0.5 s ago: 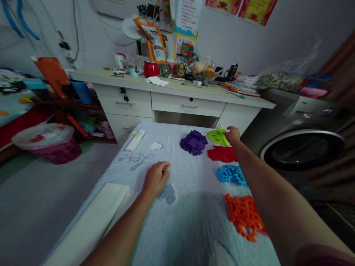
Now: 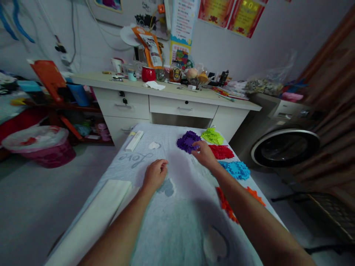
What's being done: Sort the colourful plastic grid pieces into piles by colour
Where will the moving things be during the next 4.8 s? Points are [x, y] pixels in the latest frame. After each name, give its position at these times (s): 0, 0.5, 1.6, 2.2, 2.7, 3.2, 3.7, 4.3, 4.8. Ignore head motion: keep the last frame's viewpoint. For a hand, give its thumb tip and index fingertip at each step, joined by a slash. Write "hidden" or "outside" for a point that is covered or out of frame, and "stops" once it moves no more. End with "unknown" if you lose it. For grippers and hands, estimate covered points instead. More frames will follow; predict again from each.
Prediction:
bunch of orange grid pieces: [229, 205] [229, 205] [229, 205] [229, 205] [235, 201] [231, 203] [211, 191] [180, 180] [185, 177]
bunch of blue grid pieces: [236, 170] [236, 170] [236, 170] [236, 170] [236, 170] [236, 170] [236, 170] [236, 170] [227, 170]
left hand: [165, 168]/[168, 164] [164, 168]/[168, 164] [166, 172]/[170, 169] [173, 174]/[172, 168] [224, 228]/[213, 182] [229, 230]/[227, 189] [210, 203]/[209, 176] [167, 171]/[160, 159] [180, 181]/[171, 160]
right hand: [194, 152]/[193, 146] [188, 192]/[183, 185] [189, 190]/[185, 186] [248, 185]/[248, 181] [248, 191]/[249, 187] [236, 190]/[233, 184] [210, 178]/[207, 175] [216, 160]/[214, 157] [237, 164]/[242, 163]

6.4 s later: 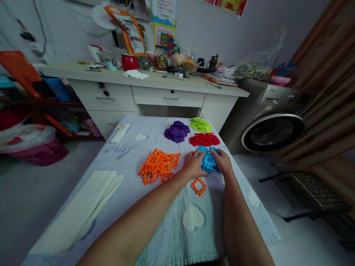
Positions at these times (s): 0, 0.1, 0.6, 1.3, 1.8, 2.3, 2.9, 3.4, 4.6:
bunch of orange grid pieces: [159, 165] [159, 165] [159, 165] [159, 165] [159, 165] [159, 165] [159, 165] [159, 165] [150, 174]
bunch of blue grid pieces: [208, 160] [208, 160] [198, 155] [175, 164] [168, 162] [172, 162] [172, 162] [172, 162] [172, 167]
bunch of red grid pieces: [204, 140] [204, 140] [204, 140] [204, 140] [204, 140] [202, 144] [200, 150] [202, 154] [192, 161]
left hand: [207, 176]/[205, 154] [206, 175]/[205, 154] [194, 164]/[195, 148] [159, 157]/[152, 143] [162, 162]/[156, 149] [159, 160]/[153, 147] [158, 160]/[153, 148] [157, 160]/[150, 147] [163, 180]/[152, 151]
right hand: [211, 150]/[213, 151] [210, 150]/[212, 151] [202, 143]/[200, 148] [186, 154]/[186, 150] [170, 157]/[169, 146] unknown

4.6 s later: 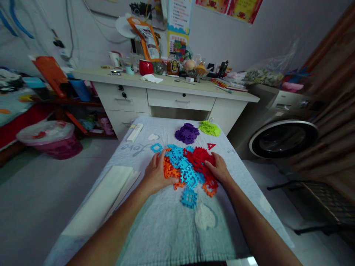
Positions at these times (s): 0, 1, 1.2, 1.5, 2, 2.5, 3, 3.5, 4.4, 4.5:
bunch of orange grid pieces: [171, 171] [161, 161] [160, 159] [179, 150] [187, 165] [187, 156] [176, 160] [177, 158] [184, 167] [184, 167]
bunch of blue grid pieces: [184, 167] [170, 170] [171, 163] [183, 158] [183, 183] [184, 178] [182, 182] [183, 174] stops
bunch of red grid pieces: [202, 163] [178, 164] [183, 167] [196, 179] [200, 177] [201, 180] [198, 178] [197, 153] [199, 166] [199, 166]
left hand: [176, 179]/[166, 151] [169, 172]/[164, 153] [169, 168]/[162, 151] [182, 162]/[177, 141] [187, 153]/[184, 144] [176, 168]/[174, 158] [175, 218]/[177, 174] [170, 166]/[174, 159] [163, 149]/[159, 143] [163, 149]/[160, 143]
right hand: [206, 161]/[211, 154] [179, 155]/[179, 147] [190, 157]/[190, 150] [199, 169]/[199, 158] [194, 187]/[198, 160] [193, 164]/[195, 151] [179, 165]/[178, 151] [197, 141]/[195, 138] [183, 125]/[185, 127] [183, 128]/[184, 129]

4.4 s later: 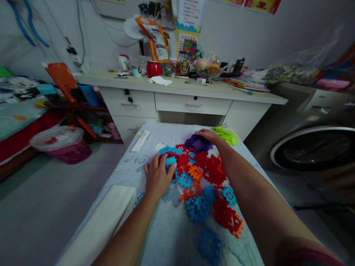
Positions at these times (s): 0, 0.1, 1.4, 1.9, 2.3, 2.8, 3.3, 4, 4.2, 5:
bunch of purple grid pieces: [198, 143] [199, 146] [191, 187] [197, 184] stops
bunch of lime green grid pieces: [226, 136] [226, 136] [226, 136] [223, 136] [221, 137] [219, 146] [217, 148] [215, 149] [215, 150] [203, 159]
right hand: [195, 133]/[197, 134] [196, 137]/[197, 137] [210, 177]/[199, 171] unknown

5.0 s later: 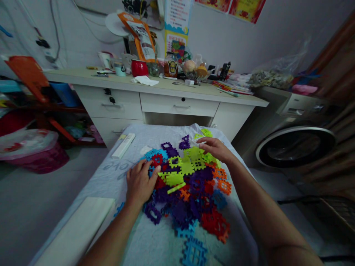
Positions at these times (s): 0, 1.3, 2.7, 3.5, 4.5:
right hand: [200, 147]/[196, 144] [204, 137]/[206, 132] [200, 134]/[200, 134] [195, 138]/[199, 129] [202, 139]/[203, 136]

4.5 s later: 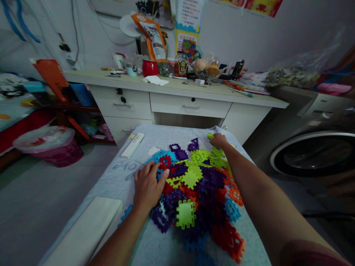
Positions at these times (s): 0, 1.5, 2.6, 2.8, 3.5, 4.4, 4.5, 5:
bunch of purple grid pieces: [193, 197] [193, 197] [193, 197] [193, 197] [193, 197] [194, 199] [194, 200] [188, 204]
bunch of lime green grid pieces: [200, 163] [197, 165] [200, 166] [199, 167] [200, 169] [191, 166] [191, 166] [193, 176]
left hand: [165, 171]/[161, 165] [165, 173]/[161, 167] [165, 175]/[160, 169] [165, 175]/[161, 169] [165, 175]/[161, 169] [176, 188]/[170, 169] [176, 187]/[170, 169] [164, 177]/[167, 170]
right hand: [211, 141]/[213, 138] [207, 156]/[207, 152] [219, 166]/[219, 163] [221, 164]/[220, 162] [221, 177]/[219, 173] [194, 164]/[197, 150] [193, 166]/[194, 152] [192, 190]/[197, 164]

